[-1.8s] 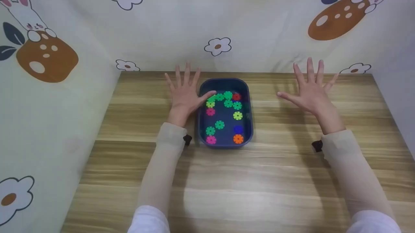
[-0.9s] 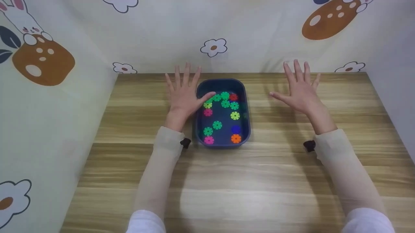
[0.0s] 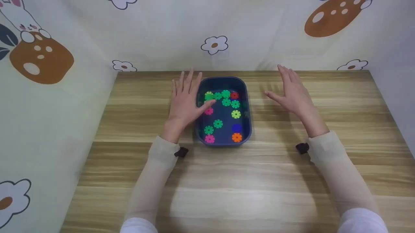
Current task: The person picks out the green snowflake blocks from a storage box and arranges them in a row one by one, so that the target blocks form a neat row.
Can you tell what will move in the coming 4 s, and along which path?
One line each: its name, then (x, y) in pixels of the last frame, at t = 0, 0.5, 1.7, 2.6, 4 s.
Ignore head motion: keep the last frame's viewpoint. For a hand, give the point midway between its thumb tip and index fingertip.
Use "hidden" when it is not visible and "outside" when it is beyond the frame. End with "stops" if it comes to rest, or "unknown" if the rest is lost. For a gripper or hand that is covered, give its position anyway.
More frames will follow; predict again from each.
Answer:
left hand: (206, 89) (200, 106) unknown
right hand: (269, 81) (261, 83) (222, 99) (205, 116) (207, 129)

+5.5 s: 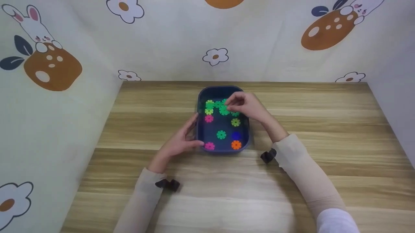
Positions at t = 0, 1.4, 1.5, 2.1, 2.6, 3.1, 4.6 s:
green snowflake block: (224, 110) (253, 93) (255, 92) (262, 94) (264, 101) stops
right hand: (224, 108) (255, 93) (257, 93) (265, 95) (266, 102) (266, 103) (259, 99)

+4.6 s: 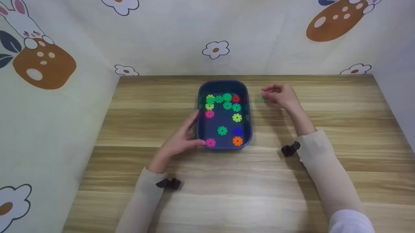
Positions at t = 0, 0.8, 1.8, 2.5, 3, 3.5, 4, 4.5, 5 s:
green snowflake block: (222, 131) (222, 131) (222, 131) (221, 133) (218, 135) (215, 134) (213, 132) (211, 127) (212, 122)
right hand: (261, 94) (245, 95) (215, 116) (218, 132) (217, 136) (213, 133) (212, 130) (211, 126) (211, 120)

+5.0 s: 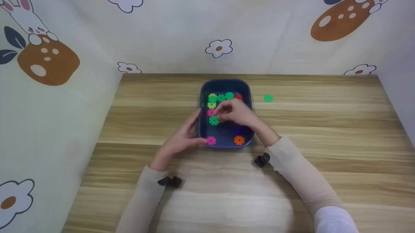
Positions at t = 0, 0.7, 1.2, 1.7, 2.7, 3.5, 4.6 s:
green snowflake block: (214, 120) (224, 103) (237, 96) (253, 90) (278, 89) (280, 97) (279, 98)
right hand: (213, 119) (225, 102) (238, 94) (254, 89) (279, 89) (280, 97) (277, 90)

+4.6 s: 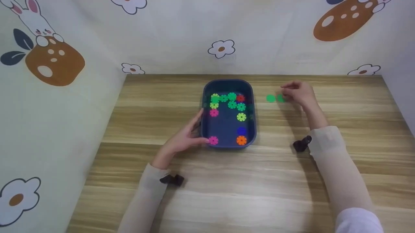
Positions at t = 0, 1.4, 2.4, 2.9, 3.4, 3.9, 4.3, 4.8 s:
green snowflake block: (215, 99) (215, 99) (215, 99) (215, 99) (215, 99) (214, 102) (213, 114) (214, 118)
yellow snowflake block: (215, 96) (215, 96) (215, 96) (215, 96) (215, 96) (214, 97) (213, 102) (212, 108)
pink snowflake block: (214, 113) (214, 113) (214, 113) (214, 113) (214, 113) (214, 114) (214, 123) (214, 125)
right hand: (279, 90) (253, 91) (224, 94) (218, 97) (215, 99) (212, 106) (210, 115) (211, 121)

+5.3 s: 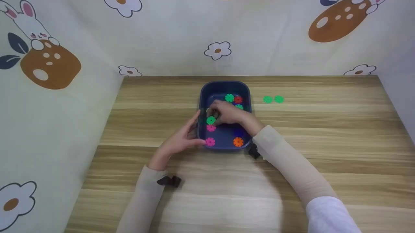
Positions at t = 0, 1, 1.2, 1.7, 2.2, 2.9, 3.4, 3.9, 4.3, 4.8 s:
green snowflake block: (211, 120) (216, 103) (228, 93) (266, 78) (286, 89) (291, 98) stops
right hand: (208, 123) (212, 104) (225, 94) (265, 79) (286, 88) (291, 97) (293, 93) (270, 77) (229, 68) (201, 75)

